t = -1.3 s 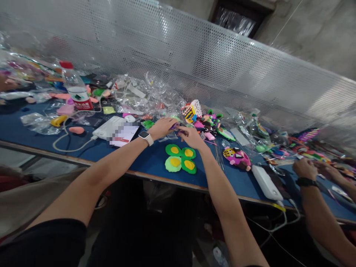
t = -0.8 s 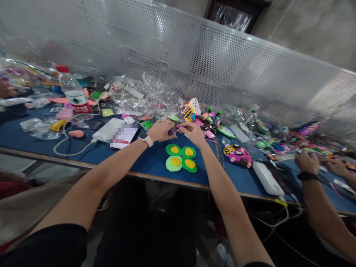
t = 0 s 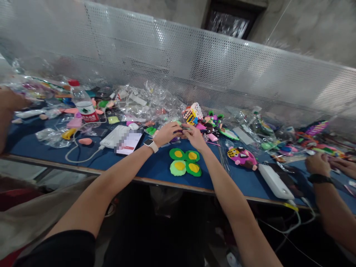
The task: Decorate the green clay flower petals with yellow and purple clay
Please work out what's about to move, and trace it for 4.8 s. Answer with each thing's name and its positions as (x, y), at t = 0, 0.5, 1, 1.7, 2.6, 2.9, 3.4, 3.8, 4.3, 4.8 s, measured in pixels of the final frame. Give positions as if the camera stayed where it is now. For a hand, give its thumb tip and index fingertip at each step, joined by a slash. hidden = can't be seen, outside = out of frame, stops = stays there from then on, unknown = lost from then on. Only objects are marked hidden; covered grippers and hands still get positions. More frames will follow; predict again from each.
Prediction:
small piece of purple clay: (182, 129) (183, 128) (211, 122) (192, 126) (185, 129) stops
left hand: (181, 132)/(182, 132) (183, 129)/(183, 130) (176, 121)/(173, 126) (180, 123)/(179, 123) (183, 127)/(189, 125) (186, 130)/(186, 130) (186, 134)/(184, 133) (186, 132)/(183, 134) (186, 131)/(182, 134) (185, 131)/(184, 130)
right hand: (180, 131)/(179, 126) (181, 131)/(181, 129) (208, 120)/(206, 118) (190, 126)/(191, 126) (181, 130)/(180, 129) (184, 128)/(183, 128) (183, 132)/(180, 130) (182, 131)/(181, 129) stops

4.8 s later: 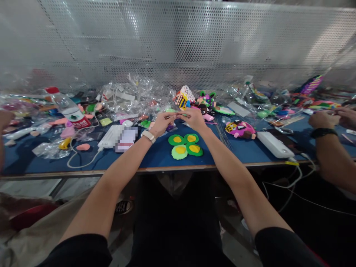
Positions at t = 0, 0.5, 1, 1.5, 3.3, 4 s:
small piece of purple clay: (177, 114) (178, 114) (178, 113) (178, 116) (196, 103) (180, 115)
left hand: (179, 116)/(178, 116) (178, 114)/(177, 119) (179, 116)/(176, 121) (178, 116)/(176, 123) (165, 109)/(167, 108) (175, 130)/(174, 130)
right hand: (177, 116)/(176, 113) (178, 115)/(177, 115) (177, 115)/(176, 116) (175, 117)/(177, 118) (191, 100)/(189, 108) (179, 116)/(180, 119)

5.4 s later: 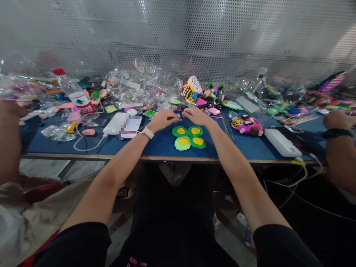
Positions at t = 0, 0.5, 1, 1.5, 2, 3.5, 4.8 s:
right hand: (182, 113)/(184, 118) (182, 112)/(186, 116) (182, 111)/(184, 119) (177, 116)/(184, 120) (177, 119)/(183, 122) (179, 116)/(186, 121) (177, 116)/(180, 117)

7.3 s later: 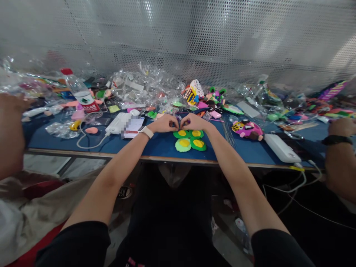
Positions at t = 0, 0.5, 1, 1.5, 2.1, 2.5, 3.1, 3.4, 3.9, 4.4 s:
small piece of purple clay: (180, 128) (180, 126) (178, 114) (179, 112) (195, 104) (178, 110) (191, 104) (184, 110) (184, 106) (184, 110)
left hand: (177, 130)/(178, 130) (179, 130)/(178, 129) (179, 120)/(180, 113) (175, 114)/(178, 113) (171, 108)/(171, 109) (175, 114)/(175, 112) (175, 115)/(179, 112) (178, 120)/(178, 119) (143, 109)/(146, 114) (135, 113)/(136, 118)
right hand: (184, 129)/(181, 130) (185, 126)/(182, 126) (176, 116)/(173, 112) (176, 112)/(179, 116) (192, 100)/(193, 104) (177, 113)/(176, 113) (189, 101)/(187, 102) (181, 109)/(182, 109) (182, 105)/(183, 112) (180, 107)/(182, 113)

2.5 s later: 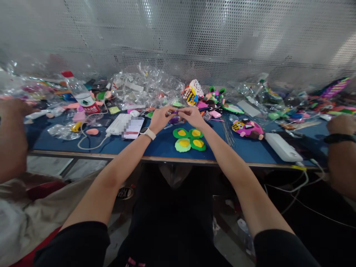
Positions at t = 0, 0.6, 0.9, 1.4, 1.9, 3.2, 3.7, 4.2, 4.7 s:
small piece of purple clay: (178, 111) (191, 104) (183, 110) (184, 106) (183, 110) (182, 109) (186, 107) (185, 109) (183, 111)
left hand: (175, 114)/(175, 112) (174, 115)/(179, 112) (178, 120)/(178, 119) (143, 109)/(146, 115) (135, 113)/(137, 119) unknown
right hand: (176, 113)/(175, 113) (188, 101)/(187, 102) (181, 109)/(182, 109) (181, 105)/(183, 112) (179, 107)/(182, 113) (180, 109)/(180, 110) (184, 103)/(187, 108) (179, 114)/(180, 110) (180, 114)/(183, 109)

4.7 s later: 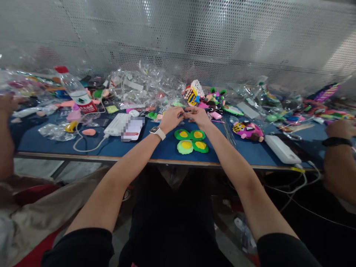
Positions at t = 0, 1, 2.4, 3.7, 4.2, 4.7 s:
small piece of purple clay: (184, 112) (182, 113) (183, 112) (184, 111) (184, 119) (183, 129)
left hand: (182, 116)/(183, 116) (180, 117)/(181, 118) (182, 115)/(183, 114) (180, 114)/(182, 113) (175, 113)/(180, 113) (180, 116)/(185, 117)
right hand: (181, 115)/(184, 110) (180, 118)/(181, 111) (181, 112)/(182, 109) (182, 113)/(183, 111) (185, 121)/(182, 120) (185, 129)/(181, 131)

